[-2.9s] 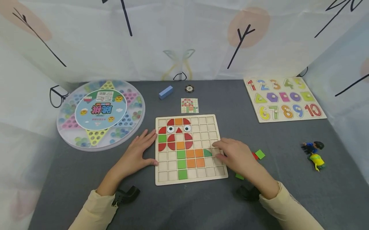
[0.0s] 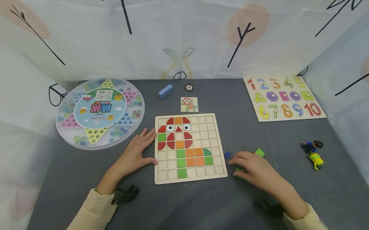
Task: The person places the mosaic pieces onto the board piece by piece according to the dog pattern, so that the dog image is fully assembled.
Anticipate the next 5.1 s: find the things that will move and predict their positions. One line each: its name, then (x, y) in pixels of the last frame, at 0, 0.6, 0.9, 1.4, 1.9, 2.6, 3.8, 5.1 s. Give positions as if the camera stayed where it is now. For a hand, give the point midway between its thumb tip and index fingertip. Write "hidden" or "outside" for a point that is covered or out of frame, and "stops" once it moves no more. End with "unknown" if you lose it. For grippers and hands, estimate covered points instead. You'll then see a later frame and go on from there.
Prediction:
green square tile: (239, 172) (233, 172) (214, 170) (210, 171) stops
red quarter-circle tile: (246, 155) (246, 155) (246, 155) (246, 155) (246, 155) (244, 153) (242, 150) (194, 127)
right hand: (228, 171) (228, 175) (210, 173) (207, 173) (246, 157) (240, 155) (237, 152) (189, 127)

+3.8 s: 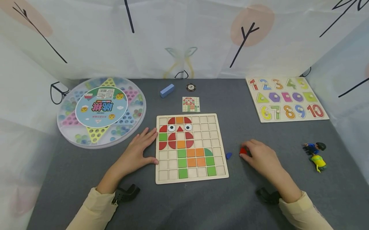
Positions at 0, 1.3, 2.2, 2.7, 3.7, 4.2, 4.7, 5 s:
green square tile: (261, 154) (261, 154) (262, 154) (249, 144) (198, 135) stops
red quarter-circle tile: (243, 151) (196, 127) stops
right hand: (238, 153) (190, 127) (257, 155) (242, 146) (192, 137) (237, 145) (251, 160) (250, 158)

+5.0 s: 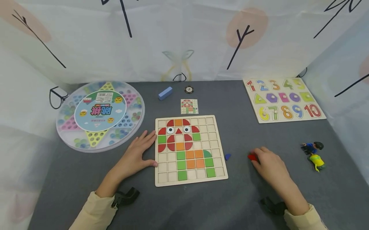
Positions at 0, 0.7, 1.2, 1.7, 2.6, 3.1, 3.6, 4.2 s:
red quarter-circle tile: (253, 157) (199, 145) stops
small dark blue tile: (228, 157) hidden hidden hidden (228, 157) (230, 156) (232, 156) (224, 148)
right hand: (249, 158) (195, 147) (196, 145) (192, 146) (223, 158) (227, 156) (227, 158) (222, 150)

